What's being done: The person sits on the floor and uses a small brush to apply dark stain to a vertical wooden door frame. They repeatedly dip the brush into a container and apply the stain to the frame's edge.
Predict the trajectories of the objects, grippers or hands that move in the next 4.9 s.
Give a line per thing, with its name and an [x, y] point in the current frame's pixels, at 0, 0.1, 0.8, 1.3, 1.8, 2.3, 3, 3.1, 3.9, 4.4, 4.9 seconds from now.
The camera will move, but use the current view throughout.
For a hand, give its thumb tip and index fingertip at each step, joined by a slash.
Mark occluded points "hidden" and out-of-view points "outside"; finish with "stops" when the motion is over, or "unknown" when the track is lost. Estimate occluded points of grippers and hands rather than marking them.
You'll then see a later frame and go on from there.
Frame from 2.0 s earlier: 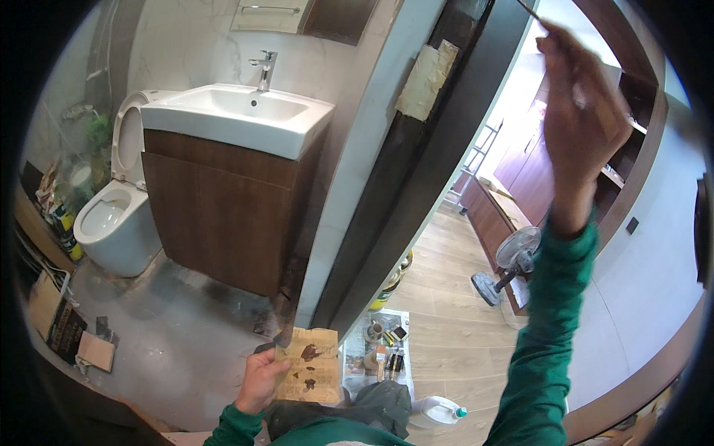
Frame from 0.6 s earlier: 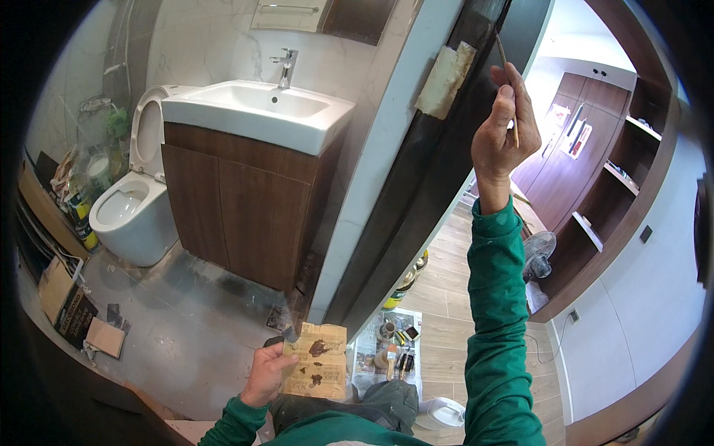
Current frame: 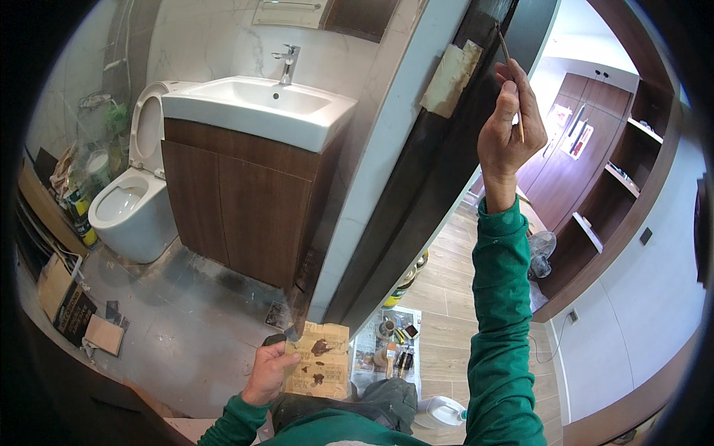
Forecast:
small thin wooden paintbrush: [512, 78] [513, 78] [515, 82] [515, 75] [517, 82] [517, 71] [518, 74] [518, 73] [516, 81] [526, 172] [522, 167]
stained tan sandpaper palette with grey scrap: [318, 360] [318, 360] [320, 362] [320, 362] [321, 362] [322, 361] [323, 361] [322, 361] [322, 363] [307, 349] [305, 339]
left hand: [297, 357]/[305, 350] [298, 358]/[305, 350] [300, 359]/[308, 351] [299, 358]/[307, 352] [301, 358]/[309, 352] [302, 358]/[309, 350] [302, 357]/[310, 350] [302, 357]/[311, 351] [301, 359]/[310, 351] [283, 341]/[295, 336] [285, 341]/[296, 327]
right hand: [514, 85]/[513, 61] [514, 83]/[514, 61] [516, 87]/[513, 63] [517, 79]/[515, 58] [519, 86]/[517, 63] [518, 76]/[516, 54] [520, 77]/[518, 57] [518, 75]/[516, 56] [518, 84]/[515, 64] [528, 189]/[533, 155] [515, 174]/[528, 145]

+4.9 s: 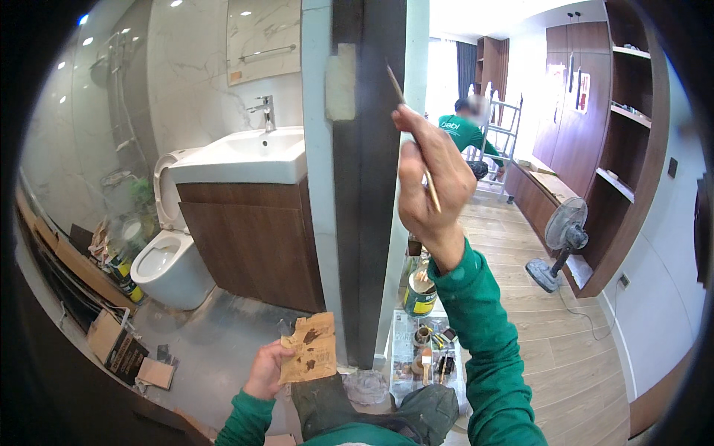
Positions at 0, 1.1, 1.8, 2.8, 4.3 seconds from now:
small thin wooden paintbrush: [415, 134] [362, 48] [366, 57] [364, 48] [370, 57]
right hand: [412, 144]/[410, 110] [356, 53]/[357, 34] [359, 58]/[361, 40] [357, 52]/[358, 33] [363, 60]/[364, 43]

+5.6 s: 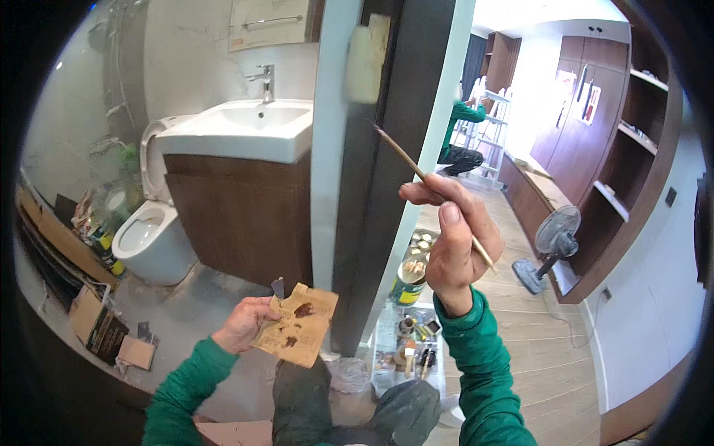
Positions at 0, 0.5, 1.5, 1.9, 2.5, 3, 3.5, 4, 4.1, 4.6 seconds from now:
small thin wooden paintbrush: [435, 193] [496, 124] hidden hidden hidden hidden hidden outside outside outside
stained tan sandpaper palette with grey scrap: [298, 323] [267, 262] outside outside outside outside [248, 10] [155, 79] [150, 85] [141, 89]
left hand: [275, 310]/[290, 302] [234, 252]/[257, 242] outside outside outside outside [204, 5]/[242, 16] [125, 73]/[159, 72] [119, 80]/[151, 79] [114, 84]/[143, 82]
right hand: [453, 194]/[438, 160] [527, 120]/[491, 122] unknown

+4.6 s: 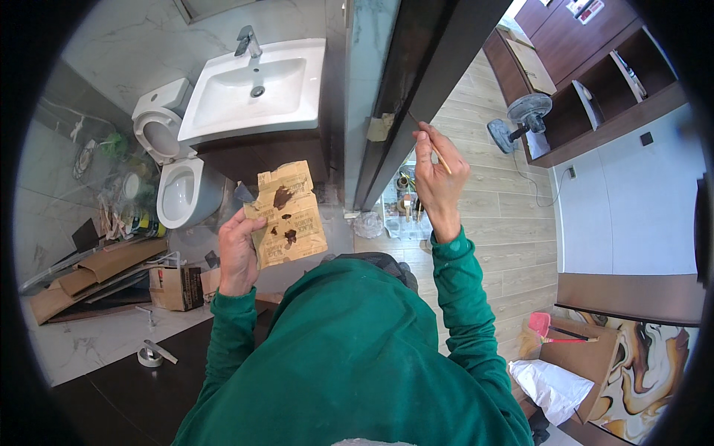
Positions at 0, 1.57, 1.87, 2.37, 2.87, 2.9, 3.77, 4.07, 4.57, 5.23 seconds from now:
small thin wooden paintbrush: [428, 140] [428, 142] [425, 189] [408, 212] [393, 215] [393, 215] [512, 228] [535, 223] [559, 187] [581, 170]
stained tan sandpaper palette with grey scrap: [287, 213] [287, 219] [288, 217] [287, 203] [297, 199] [299, 200] [449, 210] [502, 209] [546, 194] [569, 178]
left hand: [260, 219]/[267, 200] [262, 224]/[269, 205] [262, 221]/[269, 202] [262, 207]/[272, 188] [269, 196]/[280, 181] [270, 196]/[282, 182] [435, 212]/[439, 199] [489, 200]/[492, 194] [539, 188]/[537, 187] [553, 184]/[548, 189]
right hand: [424, 134]/[423, 128] [422, 136]/[422, 128] [418, 184]/[417, 173] [413, 234]/[410, 215] [402, 236]/[398, 221] [402, 237]/[398, 222] [514, 242]/[511, 237] [531, 227]/[521, 225] [557, 193]/[550, 191] [578, 175]/[574, 176]

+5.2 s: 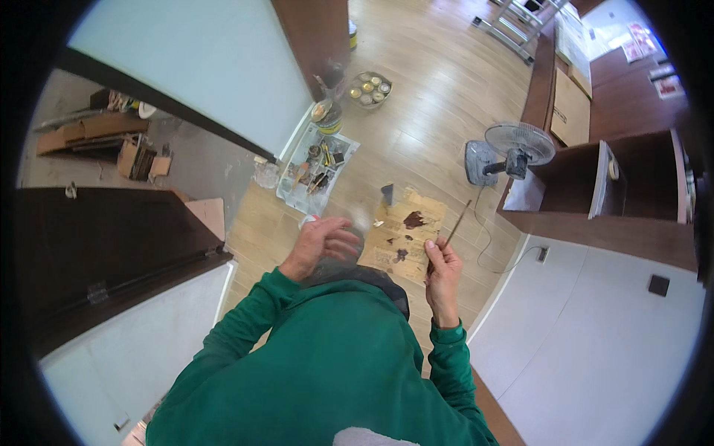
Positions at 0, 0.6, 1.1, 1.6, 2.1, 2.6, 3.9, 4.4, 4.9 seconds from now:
small thin wooden paintbrush: [448, 239] [485, 175] [493, 95] [480, 55] [450, 80] [448, 98] [447, 94] [446, 92] [446, 69]
stained tan sandpaper palette with grey scrap: [405, 233] [447, 173] [458, 96] [455, 61] [428, 85] [426, 105] [426, 104] [426, 100] [426, 75]
long red-stained stirring stick: hidden hidden hidden hidden hidden hidden [334, 123] [335, 136] [360, 115]
left hand: [338, 219]/[350, 225] [284, 256]/[283, 268] [305, 164]/[304, 168] [366, 199]/[363, 218] [330, 141]/[328, 151] [344, 109]/[340, 110] [336, 130]/[331, 130] [324, 148]/[324, 152] [357, 132]/[353, 132]
right hand: [430, 242]/[426, 239] [470, 177]/[467, 178] [480, 96]/[474, 96] [472, 59]/[467, 61] [442, 82]/[439, 83] [439, 101]/[437, 103] [439, 98]/[436, 101] [439, 95]/[437, 98] [441, 72]/[437, 75]

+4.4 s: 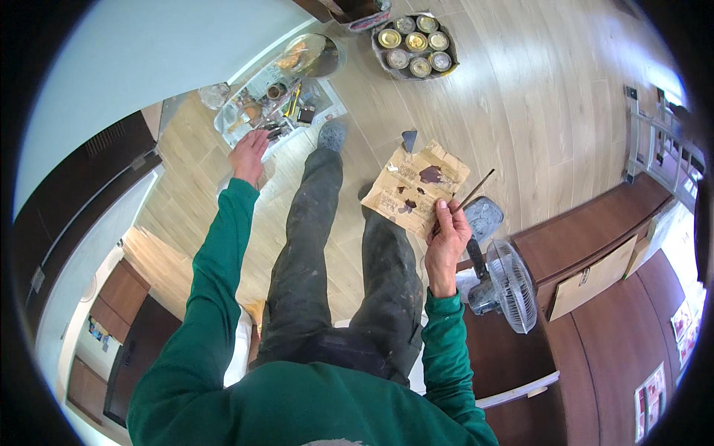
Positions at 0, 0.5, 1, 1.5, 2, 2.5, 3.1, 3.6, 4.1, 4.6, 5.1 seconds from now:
small thin wooden paintbrush: [462, 204] [482, 221] [607, 418] outside outside outside outside outside outside outside [576, 439]
stained tan sandpaper palette with grey scrap: [417, 187] [422, 207] outside hidden hidden hidden outside outside outside outside [587, 441]
long red-stained stirring stick: [281, 109] [209, 253] outside hidden hidden hidden hidden hidden hidden [147, 194] [165, 194]
left hand: [250, 131]/[254, 130] [185, 304]/[189, 285] unknown
right hand: [445, 199]/[438, 201] [461, 226]/[450, 218] [589, 437]/[586, 421] outside outside outside outside outside/[590, 444] outside outside [571, 445]/[577, 434]

